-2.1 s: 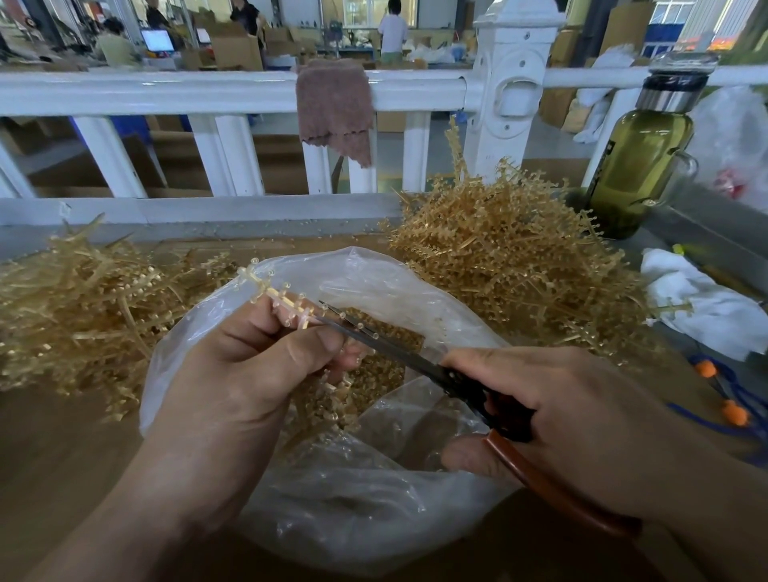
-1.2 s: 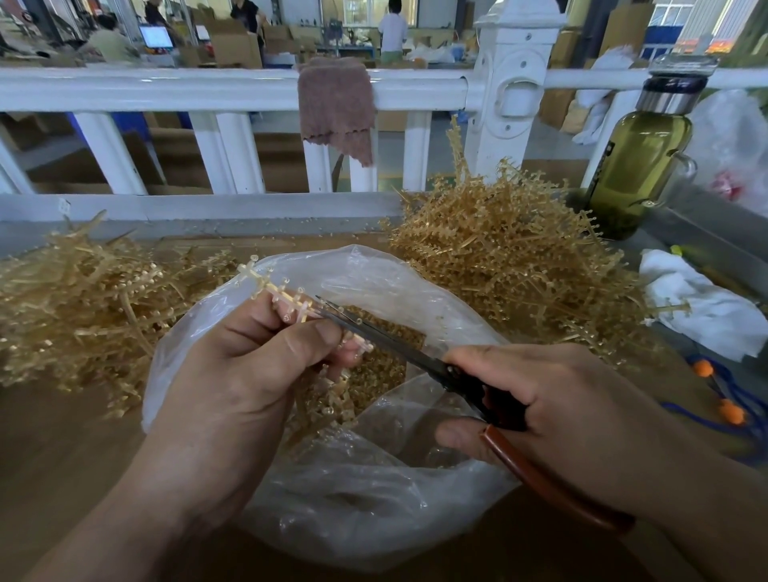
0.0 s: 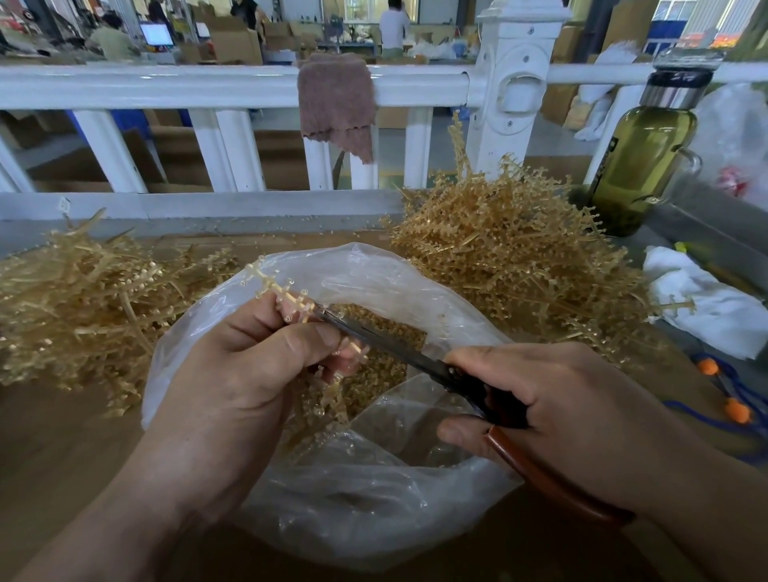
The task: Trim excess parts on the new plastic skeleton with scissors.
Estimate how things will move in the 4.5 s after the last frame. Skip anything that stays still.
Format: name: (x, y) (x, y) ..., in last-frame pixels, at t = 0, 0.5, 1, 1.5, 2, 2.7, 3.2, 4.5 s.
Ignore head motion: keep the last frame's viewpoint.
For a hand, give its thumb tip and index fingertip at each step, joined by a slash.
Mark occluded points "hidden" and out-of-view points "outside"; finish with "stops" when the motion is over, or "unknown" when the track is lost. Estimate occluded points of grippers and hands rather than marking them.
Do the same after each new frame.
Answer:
left hand: (332, 345)/(341, 343) (332, 352)/(339, 346) (331, 352)/(341, 340) (340, 361)/(344, 351) (333, 362)/(340, 350) (329, 354)/(327, 355) (334, 360)/(346, 350) (326, 349)/(337, 348)

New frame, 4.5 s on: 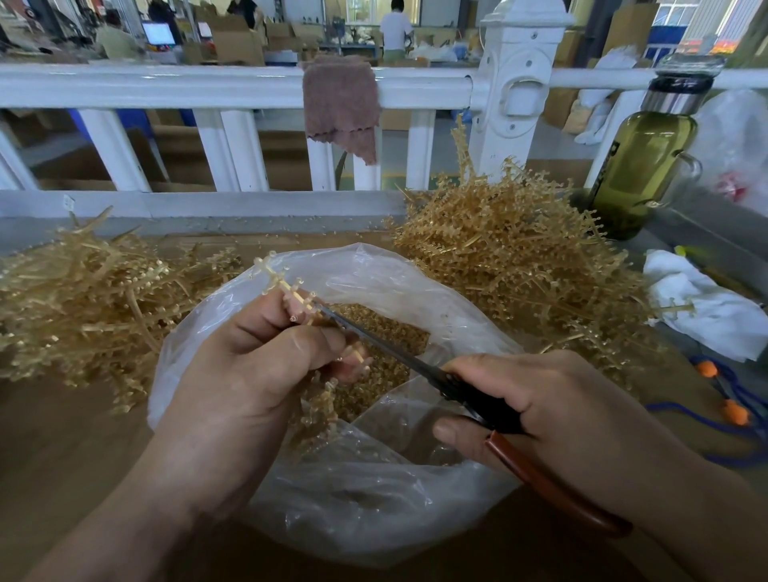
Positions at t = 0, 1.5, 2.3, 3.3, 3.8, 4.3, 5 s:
scissors with red-brown handles: (458, 390) (471, 371) (466, 378) stops
golden plastic branched skeleton: (330, 358) (345, 358) (351, 371) (353, 371) stops
left hand: (334, 347)/(344, 346) (324, 301)/(335, 324) (343, 326)/(344, 347) (342, 320)/(341, 347) (347, 319)/(344, 348) (338, 312)/(337, 335) (336, 309)/(345, 344)
right hand: (433, 426)/(449, 412) (440, 408)/(438, 374) (439, 418)/(444, 377) (437, 413)/(453, 395) (439, 415)/(466, 409) (432, 413)/(443, 388) (435, 412)/(442, 390)

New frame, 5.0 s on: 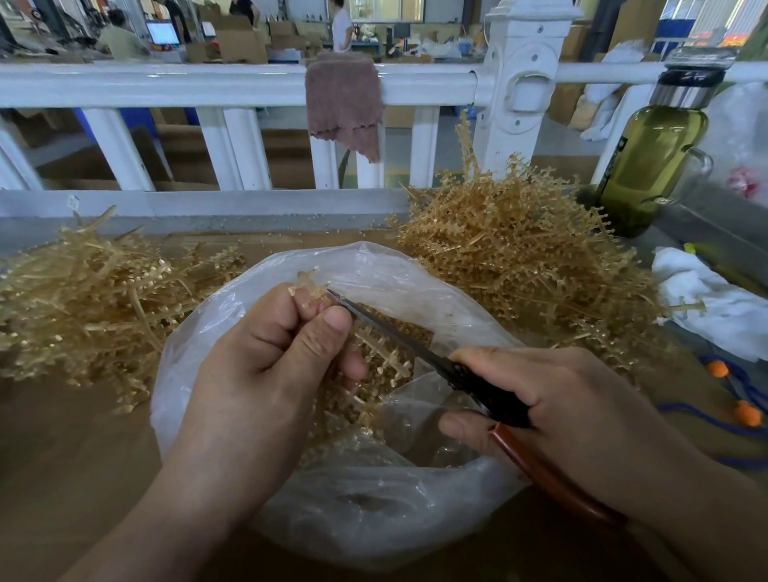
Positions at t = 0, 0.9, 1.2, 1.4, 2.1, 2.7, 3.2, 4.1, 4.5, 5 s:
golden plastic branched skeleton: (360, 377) (354, 379) (350, 371) (350, 383) (355, 388) (355, 392) stops
left hand: (338, 311)/(347, 346) (328, 306)/(342, 344) (336, 296)/(339, 345) (331, 311)/(328, 322) (338, 314)/(344, 338) (341, 312)/(352, 343) (336, 312)/(348, 344) (336, 309)/(356, 344) stops
right hand: (439, 416)/(446, 393) (431, 419)/(452, 411) (434, 416)/(449, 402) (439, 421)/(442, 391) (438, 421)/(442, 378) (440, 422)/(441, 392) (440, 413)/(467, 415) (438, 417)/(447, 396) (435, 413)/(456, 408) (430, 420)/(456, 414)

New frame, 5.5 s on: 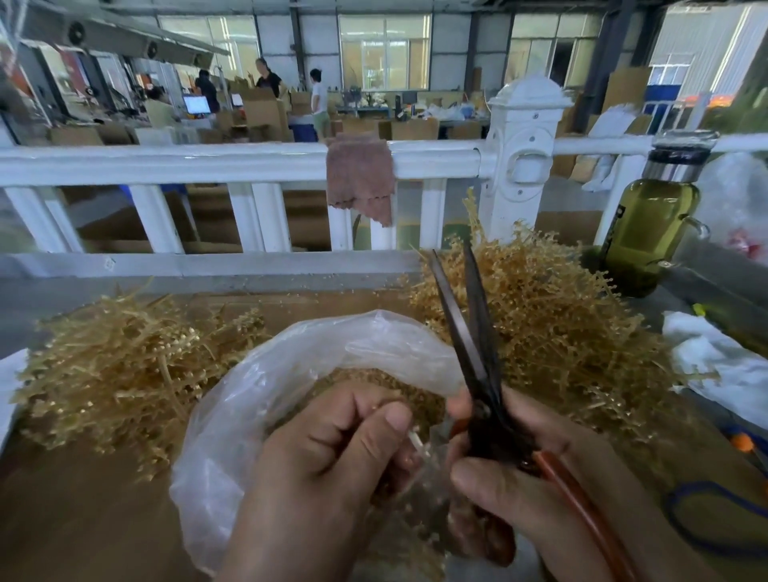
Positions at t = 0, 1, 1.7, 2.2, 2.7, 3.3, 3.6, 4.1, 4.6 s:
scissors with red-brown handles: (490, 414) (521, 313) (516, 356) (486, 378) (480, 402) (494, 458) (496, 463) stops
golden plastic branched skeleton: (414, 480) (413, 396) (404, 405) (382, 395) (384, 396) (313, 364) (306, 361) (319, 363) (322, 364)
left hand: (404, 414)/(409, 440) (339, 371)/(404, 378) (401, 444)/(397, 423) (402, 445)/(398, 417) (427, 424)/(422, 405) (371, 397)/(343, 392) (355, 388)/(334, 383) (376, 398)/(350, 380) (357, 392)/(353, 377)

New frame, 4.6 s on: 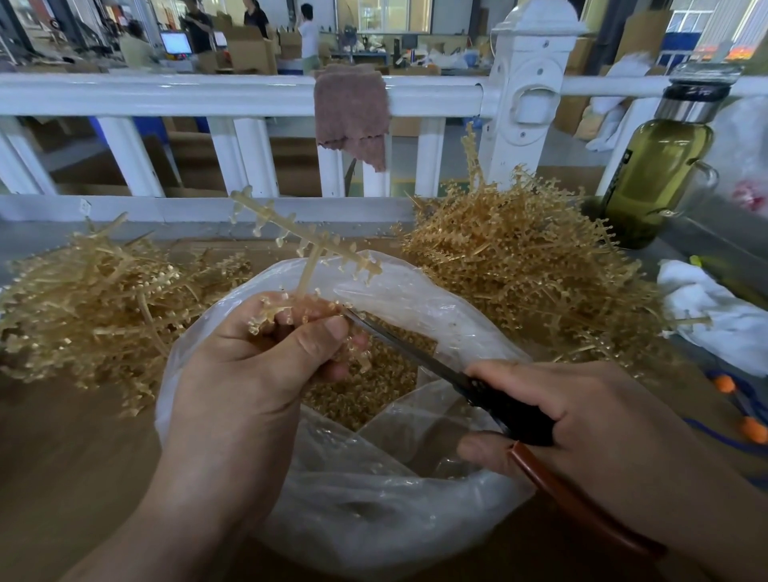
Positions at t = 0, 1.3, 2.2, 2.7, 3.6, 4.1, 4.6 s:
golden plastic branched skeleton: (302, 295) (301, 295) (307, 300) (315, 301) (306, 300) (316, 302) (318, 303)
left hand: (338, 323)/(337, 311) (340, 330)/(337, 319) (342, 335)/(339, 330) (350, 344)/(346, 336) (350, 352)/(340, 339) (361, 355)/(345, 330) (345, 349)/(344, 339)
right hand: (462, 460)/(451, 370) (454, 446)/(462, 413) (462, 446)/(459, 378) (463, 452)/(457, 366) (465, 454)/(458, 372) (464, 455)/(453, 376) (467, 449)/(465, 416)

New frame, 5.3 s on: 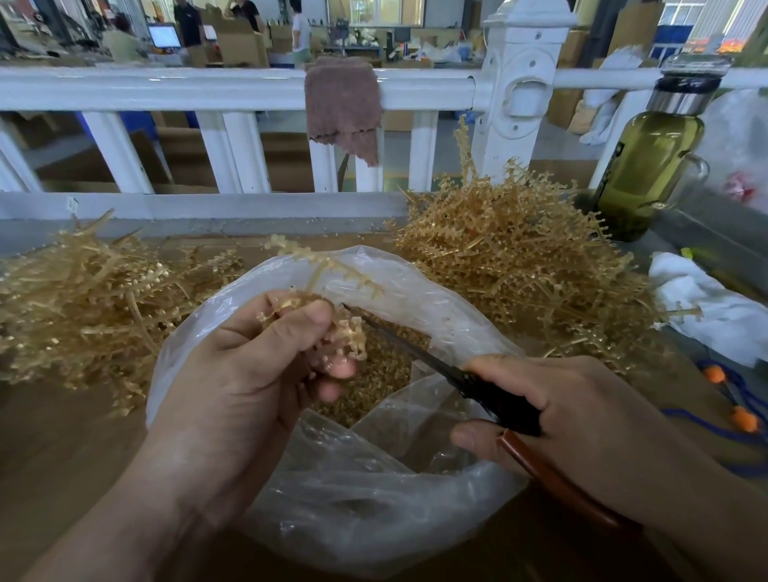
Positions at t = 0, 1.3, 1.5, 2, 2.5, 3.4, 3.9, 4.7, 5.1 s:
golden plastic branched skeleton: (317, 302) (328, 303) (329, 304) (338, 308) (336, 309) (347, 305) (347, 304) (359, 323) (364, 328)
left hand: (343, 318)/(334, 320) (338, 330)/(341, 332) (351, 338)/(342, 334) (351, 338)/(348, 340) (345, 340)/(342, 341) (347, 319)/(328, 315) (322, 316)/(332, 318) (335, 326)/(325, 333) (341, 326)/(336, 343)
right hand: (455, 433)/(466, 410) (458, 442)/(447, 366) (458, 443)/(453, 386) (458, 438)/(455, 383) (459, 435)/(481, 424) (456, 424)/(470, 409) (451, 429)/(453, 394) (453, 428)/(443, 371) (451, 423)/(447, 371)

